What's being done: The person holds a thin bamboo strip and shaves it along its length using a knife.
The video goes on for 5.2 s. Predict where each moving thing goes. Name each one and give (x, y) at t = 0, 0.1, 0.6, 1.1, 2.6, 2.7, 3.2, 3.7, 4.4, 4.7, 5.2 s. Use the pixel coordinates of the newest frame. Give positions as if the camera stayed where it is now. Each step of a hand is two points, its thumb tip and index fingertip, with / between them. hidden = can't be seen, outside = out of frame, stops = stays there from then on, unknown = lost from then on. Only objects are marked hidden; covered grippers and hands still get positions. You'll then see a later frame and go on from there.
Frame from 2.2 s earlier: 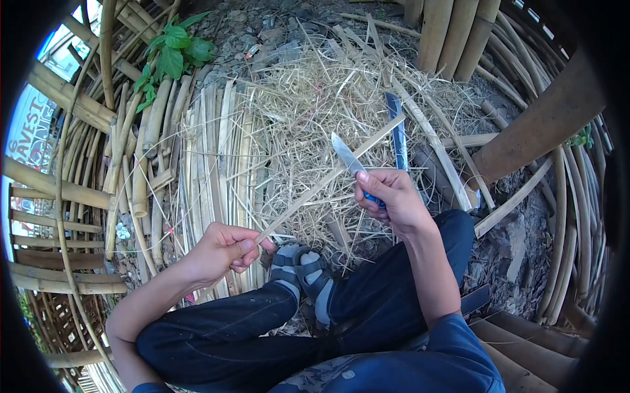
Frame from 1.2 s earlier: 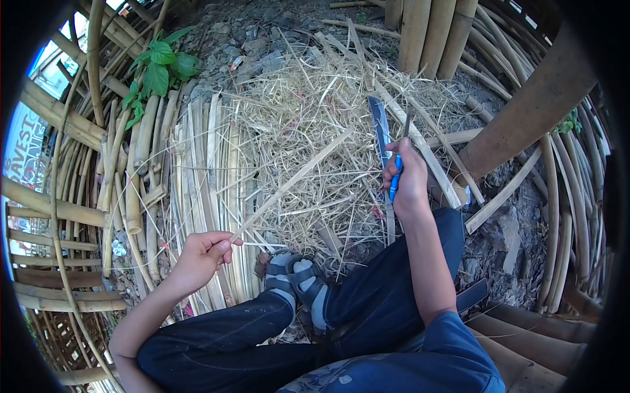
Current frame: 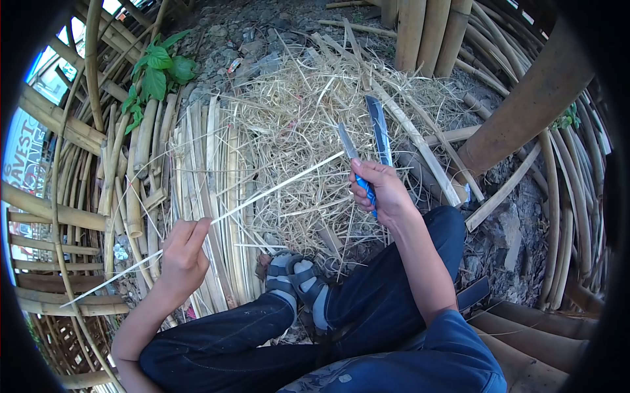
thin bamboo strip: (213, 222) (216, 223) (213, 217) (219, 225) (248, 232) (253, 232) (274, 213) (274, 217) (278, 185) (317, 194) (306, 183)
small knife with blue handle: (356, 165) (355, 166) (328, 180) (358, 167) (360, 177) (367, 173) (429, 152) (435, 152) (325, 186) (264, 254) (278, 236)
left hand: (191, 241)/(205, 218) (195, 244)/(209, 223) (191, 240)/(204, 220) (204, 244)/(217, 225) (230, 252)/(242, 232) (238, 250)/(245, 234) (227, 243)/(228, 231) (229, 245)/(230, 236) (227, 239)/(234, 238) (247, 256)/(250, 258) (243, 251)/(251, 248)
right hand: (355, 161)/(355, 180) (357, 160)/(356, 177) (324, 187)/(334, 199) (359, 156)/(355, 181) (361, 162)/(339, 175) (371, 156)/(354, 172) (440, 129)/(425, 138) (444, 130)/(431, 135) (324, 178)/(319, 192) (265, 253)/(267, 271) (277, 235)/(280, 255)

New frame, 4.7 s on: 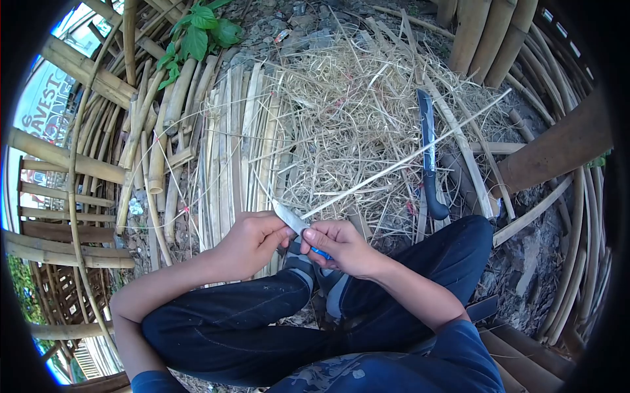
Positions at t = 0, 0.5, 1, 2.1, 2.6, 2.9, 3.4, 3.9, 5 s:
thin bamboo strip: (374, 178) (365, 164) (347, 154) (346, 154) (352, 162) (364, 173) (361, 165) (367, 172) (355, 162)
small knife with blue handle: (305, 232) (323, 215) (375, 168) (396, 164) (401, 155) (345, 206) (400, 154) (337, 209) (408, 148)
left hand: (286, 232)/(289, 235) (284, 225)/(292, 224) (269, 217)/(277, 211) (261, 215)/(268, 211) (261, 219)/(265, 214) (267, 224)/(274, 217) (262, 219)/(269, 211) (269, 224)/(275, 217) (258, 222)/(267, 214)
right hand: (306, 231)/(304, 250) (323, 214)/(321, 235) (378, 165)/(373, 186) (390, 162)/(397, 175) (402, 153)/(402, 172) (339, 209)/(356, 213) (402, 154)/(401, 173) (329, 215)/(347, 218) (404, 150)/(404, 168)

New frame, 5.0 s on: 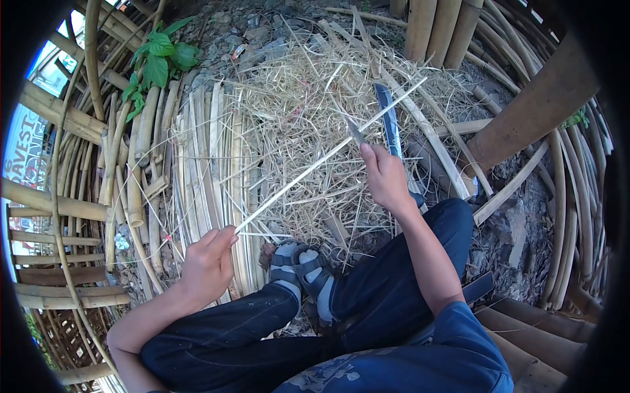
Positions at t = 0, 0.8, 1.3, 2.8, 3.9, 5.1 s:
thin bamboo strip: (310, 169) (310, 171) (306, 170) (317, 172) (322, 174) (278, 181)
small knife with blue handle: (364, 145) (373, 141) (371, 150) (342, 166) (411, 134) (332, 193)
left hand: (227, 241)/(234, 234) (228, 246)/(235, 241) (234, 236)/(242, 238) (243, 233)/(252, 243) (235, 244)/(238, 262) (197, 274)/(203, 288)
right hand: (360, 148)/(364, 166) (373, 139)/(375, 159) (366, 153)/(364, 167) (342, 163)/(341, 182) (412, 128)/(411, 141) (312, 187)/(301, 181)

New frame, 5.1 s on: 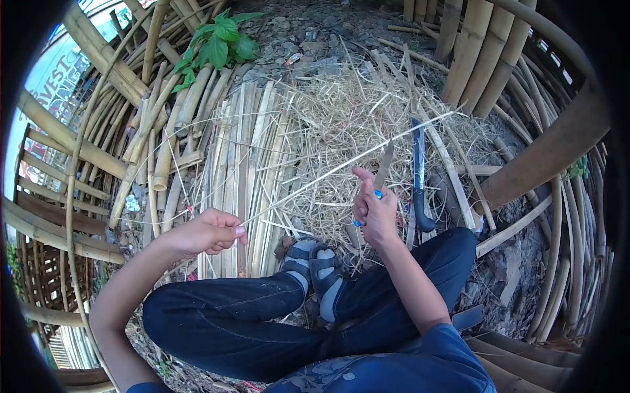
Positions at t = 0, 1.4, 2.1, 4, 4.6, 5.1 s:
thin bamboo strip: (340, 167) (407, 166) (405, 153) (410, 157) (398, 152) (395, 140)
small knife with blue handle: (378, 187) (313, 228) (318, 222) (340, 216) (420, 164) (358, 202)
left hand: (243, 230)/(243, 244) (292, 224)/(297, 237) (296, 213)/(299, 232) (304, 216)/(304, 235) (293, 220)/(291, 238) (297, 216)/(301, 224)
right hand: (366, 177)/(354, 174) (312, 227)/(309, 241) (318, 218)/(316, 235) (323, 217)/(347, 219) (416, 158)/(412, 183) (354, 202)/(360, 212)

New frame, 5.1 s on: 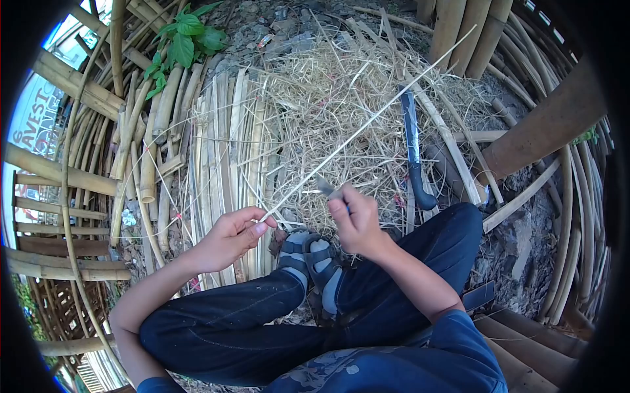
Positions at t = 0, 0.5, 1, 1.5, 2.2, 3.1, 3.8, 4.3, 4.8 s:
thin bamboo strip: (374, 117) (392, 143) (375, 145) (392, 156) (369, 146) (340, 137) (330, 127) (341, 142) (330, 122)
small knife with blue handle: (338, 198) (307, 218) (380, 147) (297, 237) (375, 150) (291, 213) (341, 168) (287, 214) (394, 143)
left hand: (266, 225)/(275, 231) (279, 235)/(284, 232) (274, 233)/(283, 239) (270, 245)/(280, 252) (271, 222)/(276, 243) (262, 216)/(272, 226) (247, 210)/(260, 218) (258, 217)/(269, 227) (238, 213)/(252, 219)
right hand: (331, 200)/(341, 208) (293, 226)/(317, 224) (378, 148)/(376, 168) (287, 246)/(304, 237) (373, 150)/(370, 171) (281, 217)/(300, 219) (343, 169)/(346, 185) (274, 218)/(297, 217) (391, 140)/(384, 166)

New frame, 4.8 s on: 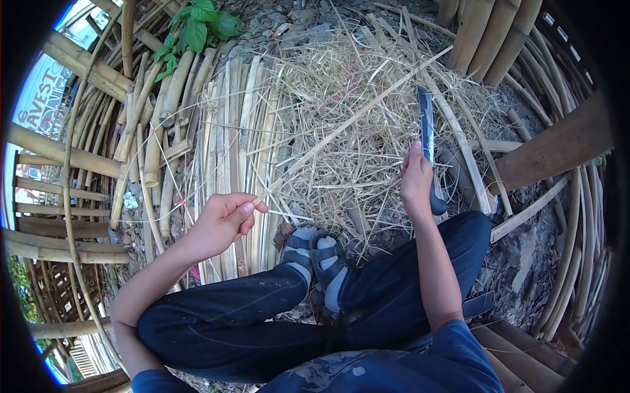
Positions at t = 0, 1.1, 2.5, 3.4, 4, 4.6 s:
thin bamboo strip: (354, 118) (95, 202) hidden hidden hidden hidden
small knife with blue handle: (415, 145) (362, 133) hidden hidden hidden hidden
left hand: (250, 207)/(264, 214) (72, 230)/(59, 209) unknown
right hand: (413, 142)/(403, 168) (351, 139)/(354, 100) unknown

